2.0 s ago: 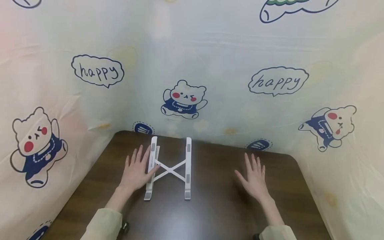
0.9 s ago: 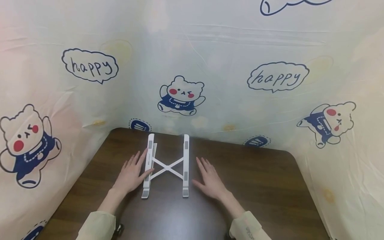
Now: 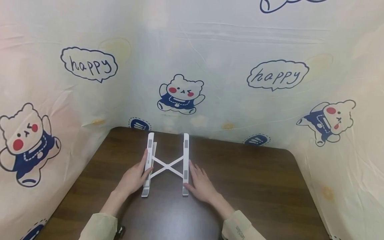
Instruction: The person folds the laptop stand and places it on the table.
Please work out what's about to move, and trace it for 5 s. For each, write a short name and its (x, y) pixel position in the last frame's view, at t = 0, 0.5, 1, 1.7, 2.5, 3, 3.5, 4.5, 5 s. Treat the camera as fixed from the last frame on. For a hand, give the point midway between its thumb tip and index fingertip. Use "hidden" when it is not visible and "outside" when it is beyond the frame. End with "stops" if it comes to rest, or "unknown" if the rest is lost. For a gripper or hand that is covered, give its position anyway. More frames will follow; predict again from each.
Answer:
white folding laptop stand: (167, 167) (168, 167) (171, 166) (173, 167) (181, 168) (182, 168) (183, 168) (189, 168) (192, 168)
left hand: (142, 159) (143, 160) (146, 161) (149, 161) (157, 162) (158, 164) (158, 164) (165, 164) (168, 164)
right hand: (181, 172) (180, 174) (183, 174) (186, 175) (193, 177) (195, 176) (195, 176) (201, 176) (204, 176)

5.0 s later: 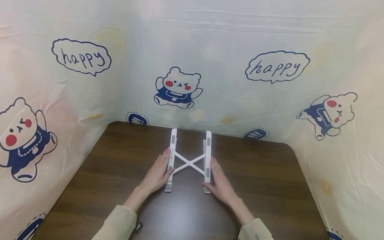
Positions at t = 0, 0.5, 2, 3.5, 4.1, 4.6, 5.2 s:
white folding laptop stand: (190, 163) (193, 163) (194, 162) (195, 159) (197, 156) stops
left hand: (166, 159) (169, 159) (169, 158) (174, 157) (178, 157) stops

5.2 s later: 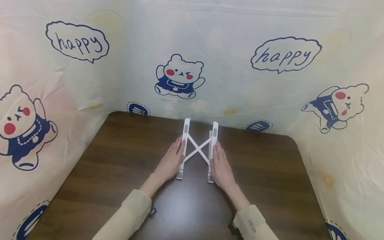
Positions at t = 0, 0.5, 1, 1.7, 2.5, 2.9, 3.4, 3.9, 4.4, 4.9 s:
left hand: (179, 148) (179, 149) (180, 149) (182, 147) (182, 147) (182, 147) (183, 148) (185, 148) (189, 150) (191, 151)

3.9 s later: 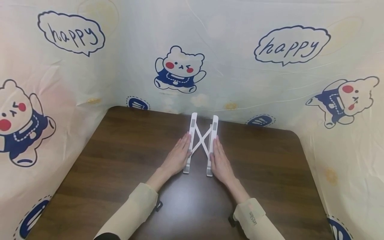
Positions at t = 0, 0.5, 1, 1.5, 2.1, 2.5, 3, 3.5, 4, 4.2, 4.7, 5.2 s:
left hand: (185, 144) (189, 146) (191, 147) (193, 147) unknown
right hand: (207, 146) (204, 146) (202, 146) (201, 147) (200, 147) (200, 148) (200, 148) (200, 152) (201, 152) (203, 151) (204, 152) (200, 159)

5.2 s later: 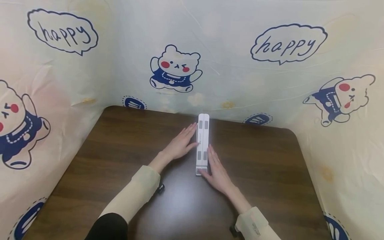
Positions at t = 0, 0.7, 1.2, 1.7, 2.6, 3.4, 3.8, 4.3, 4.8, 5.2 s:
right hand: (197, 159) (197, 163) (198, 163) (199, 164) (200, 164) (200, 166) (201, 166) (203, 167) (208, 166) (211, 166)

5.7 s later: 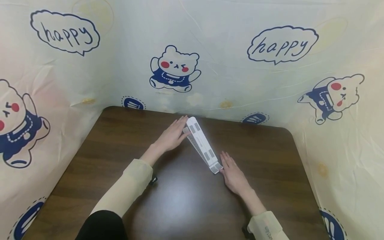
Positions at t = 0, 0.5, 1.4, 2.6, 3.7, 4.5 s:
right hand: (215, 163) (210, 168) (220, 163) (225, 160) (229, 154) unknown

